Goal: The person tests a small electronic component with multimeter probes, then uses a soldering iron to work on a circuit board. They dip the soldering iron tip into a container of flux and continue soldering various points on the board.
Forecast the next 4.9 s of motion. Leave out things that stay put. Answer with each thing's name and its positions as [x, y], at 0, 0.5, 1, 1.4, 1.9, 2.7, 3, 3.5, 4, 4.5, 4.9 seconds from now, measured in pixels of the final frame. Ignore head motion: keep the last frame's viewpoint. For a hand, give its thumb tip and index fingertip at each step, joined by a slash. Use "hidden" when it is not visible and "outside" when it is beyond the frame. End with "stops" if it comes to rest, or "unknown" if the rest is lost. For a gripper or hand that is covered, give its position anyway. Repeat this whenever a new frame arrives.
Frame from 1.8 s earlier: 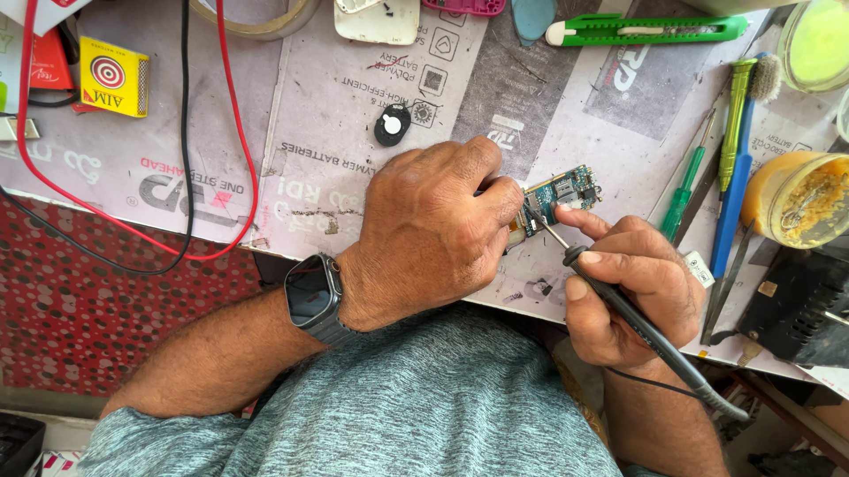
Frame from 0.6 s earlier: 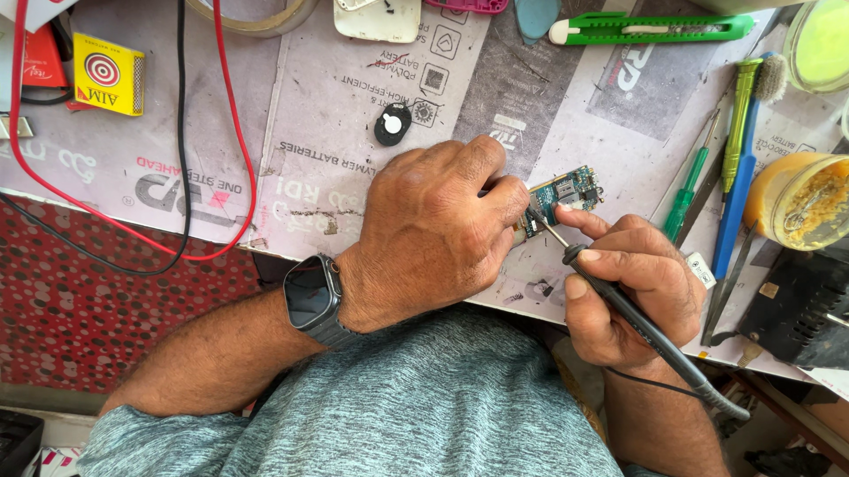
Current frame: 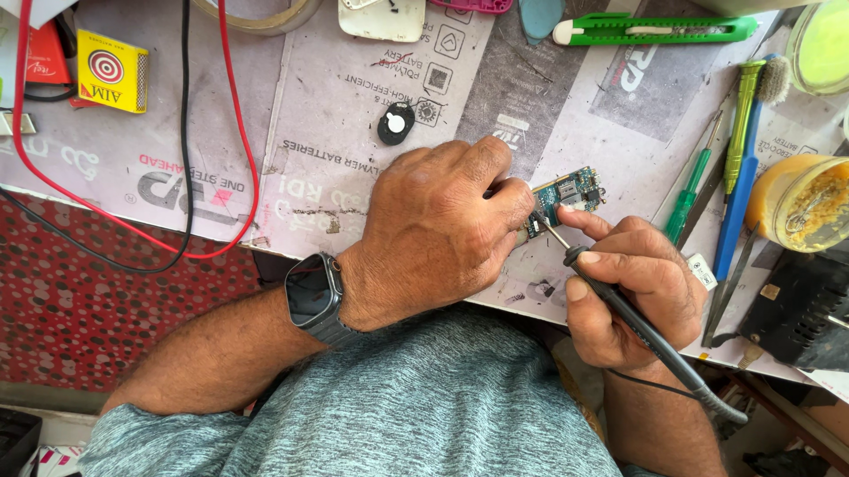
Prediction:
right hand: [578, 269]/[593, 254] [581, 268]/[594, 256] [591, 277]/[608, 254] [589, 279]/[609, 260] [581, 276]/[602, 259] [575, 273]/[594, 258] [576, 273]/[593, 260] [576, 273]/[591, 258] [579, 276]/[597, 259] stops

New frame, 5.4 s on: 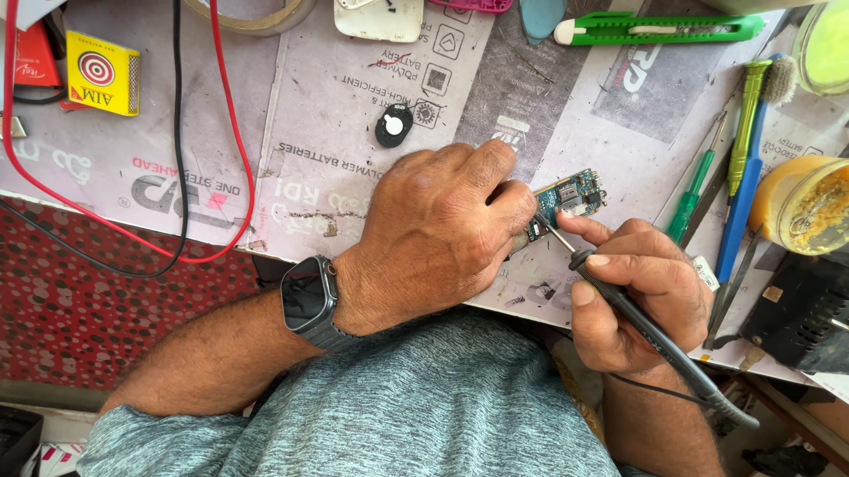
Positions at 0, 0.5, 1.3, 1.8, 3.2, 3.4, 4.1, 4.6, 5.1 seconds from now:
right hand: [581, 277]/[600, 259] [578, 275]/[596, 258] [581, 277]/[599, 261] [578, 275]/[595, 259] [579, 276]/[594, 263] [579, 275]/[594, 262] [589, 279]/[603, 259] [597, 285]/[616, 264] [585, 287]/[606, 268]

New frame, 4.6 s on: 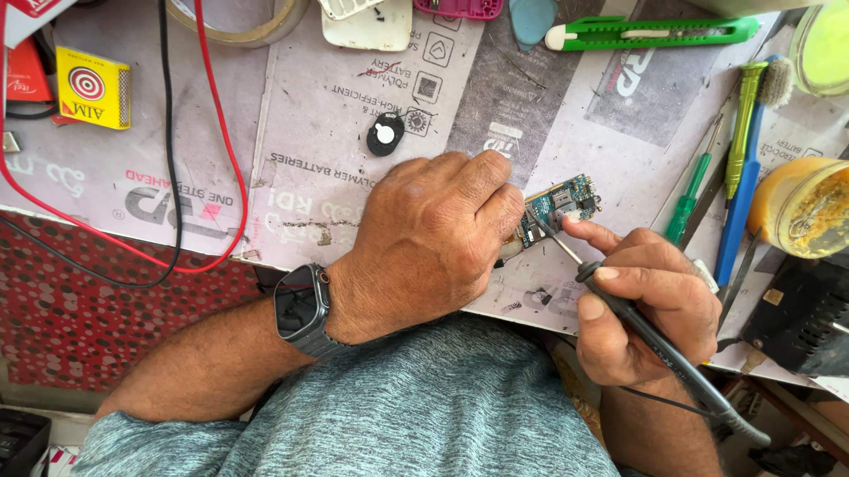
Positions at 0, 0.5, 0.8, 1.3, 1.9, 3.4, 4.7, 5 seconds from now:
black soldering iron: [647, 333] [640, 338] [638, 337] [639, 331] [632, 314] [646, 250] [672, 251] [675, 251]
left hand: [507, 220]/[505, 206] [506, 222]/[500, 209] [506, 221]/[496, 216] [505, 223]/[496, 212] [506, 230]/[501, 210] [463, 246]/[466, 194] [489, 211]/[487, 214] [501, 208]/[500, 212]
right hand: [593, 288]/[612, 266] [581, 290]/[602, 270] [578, 286]/[599, 270] [584, 287]/[599, 266] [605, 303]/[646, 266] [572, 233]/[634, 228] [602, 231]/[659, 235] [601, 232]/[664, 238]

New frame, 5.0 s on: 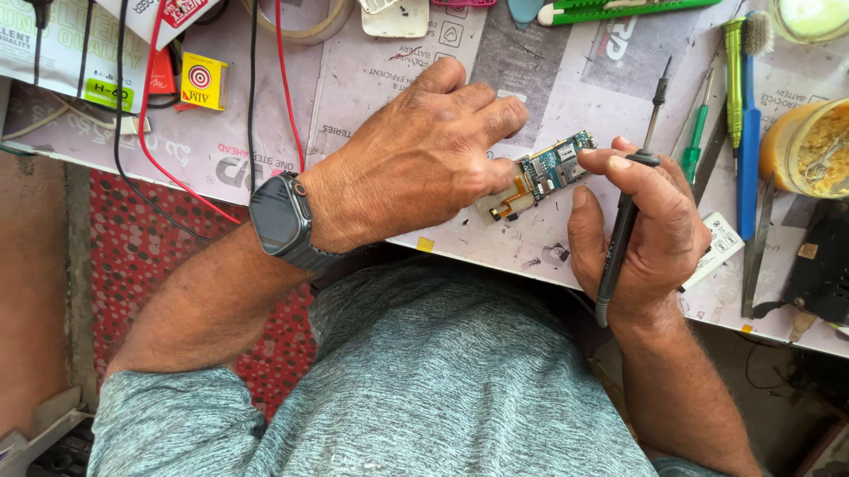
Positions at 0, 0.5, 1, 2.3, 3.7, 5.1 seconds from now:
black soldering iron: [637, 186] [630, 194] [616, 221] [560, 179] outside [629, 169]
jar of orange flux: [809, 150] [809, 150] [809, 150] [809, 150] [809, 150] [551, 137]
left hand: [489, 169]/[490, 175] [482, 164]/[495, 158] [502, 166]/[511, 158] [507, 171]/[508, 156] [509, 162]/[517, 151] [502, 154]/[511, 145]
right hand: [576, 183]/[618, 169] [567, 187]/[609, 171] [572, 217]/[591, 183] [514, 168]/[542, 153] [794, 179]/outside [546, 163]/[577, 165]

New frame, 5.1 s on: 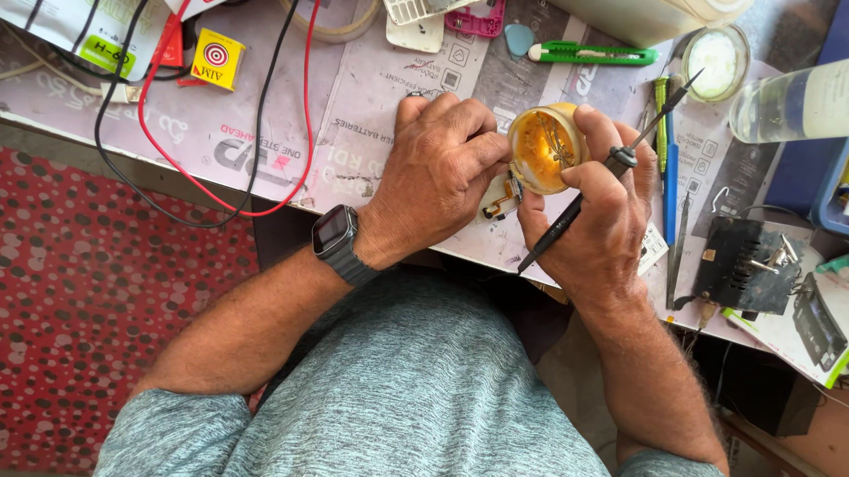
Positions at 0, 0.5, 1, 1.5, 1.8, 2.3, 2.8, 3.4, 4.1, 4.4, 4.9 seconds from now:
black soldering iron: [608, 175] [606, 177] [601, 178] [602, 175] [602, 177] [596, 179] [604, 181] [758, 203] [677, 242] [601, 196] [599, 217]
jar of orange flux: [548, 147] [547, 151] [543, 151] [543, 150] [542, 152] [538, 154] [542, 154] [684, 166] [711, 170] stops
left hand: [501, 162]/[509, 154] [503, 173]/[516, 165] [500, 171]/[517, 159] [502, 173]/[517, 167] [500, 171]/[513, 167] [503, 171]/[512, 168] [500, 175]/[512, 170] [489, 178]/[503, 179] [501, 178]/[514, 175] [495, 178]/[508, 168] [488, 171]/[497, 163]
right hand: [532, 174]/[576, 167] [532, 180]/[572, 172] [526, 182]/[564, 173] [527, 181]/[567, 172] [527, 183]/[567, 173] [525, 181]/[561, 176] [529, 186]/[570, 178] [650, 189]/[740, 182] [616, 233]/[665, 214] [538, 205]/[581, 181] [588, 223]/[621, 200]

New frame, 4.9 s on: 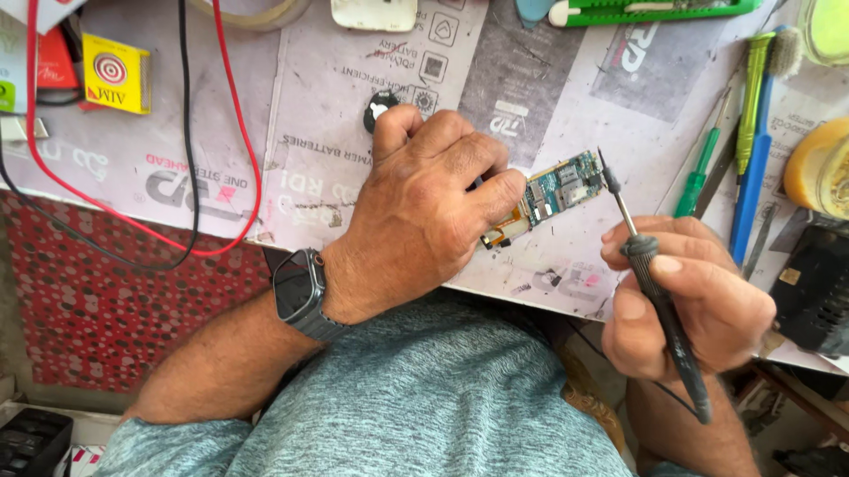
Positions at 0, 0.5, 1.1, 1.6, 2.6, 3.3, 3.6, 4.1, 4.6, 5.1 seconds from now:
black soldering iron: [650, 276] [640, 259] [632, 275] [622, 295] [632, 367] outside outside [803, 472] [756, 432] [705, 414]
left hand: [498, 195]/[511, 184] [499, 193]/[515, 178] [499, 190]/[518, 172] [506, 194]/[517, 179] [533, 202]/[544, 183] outside outside [759, 173]/[741, 162] unknown
right hand: [633, 281]/[687, 257] [626, 266]/[673, 238] [612, 270]/[660, 239] [603, 280]/[630, 257] [615, 352]/[656, 352] outside outside [754, 458]/[794, 441] [682, 428]/[744, 399] [645, 381]/[703, 392]

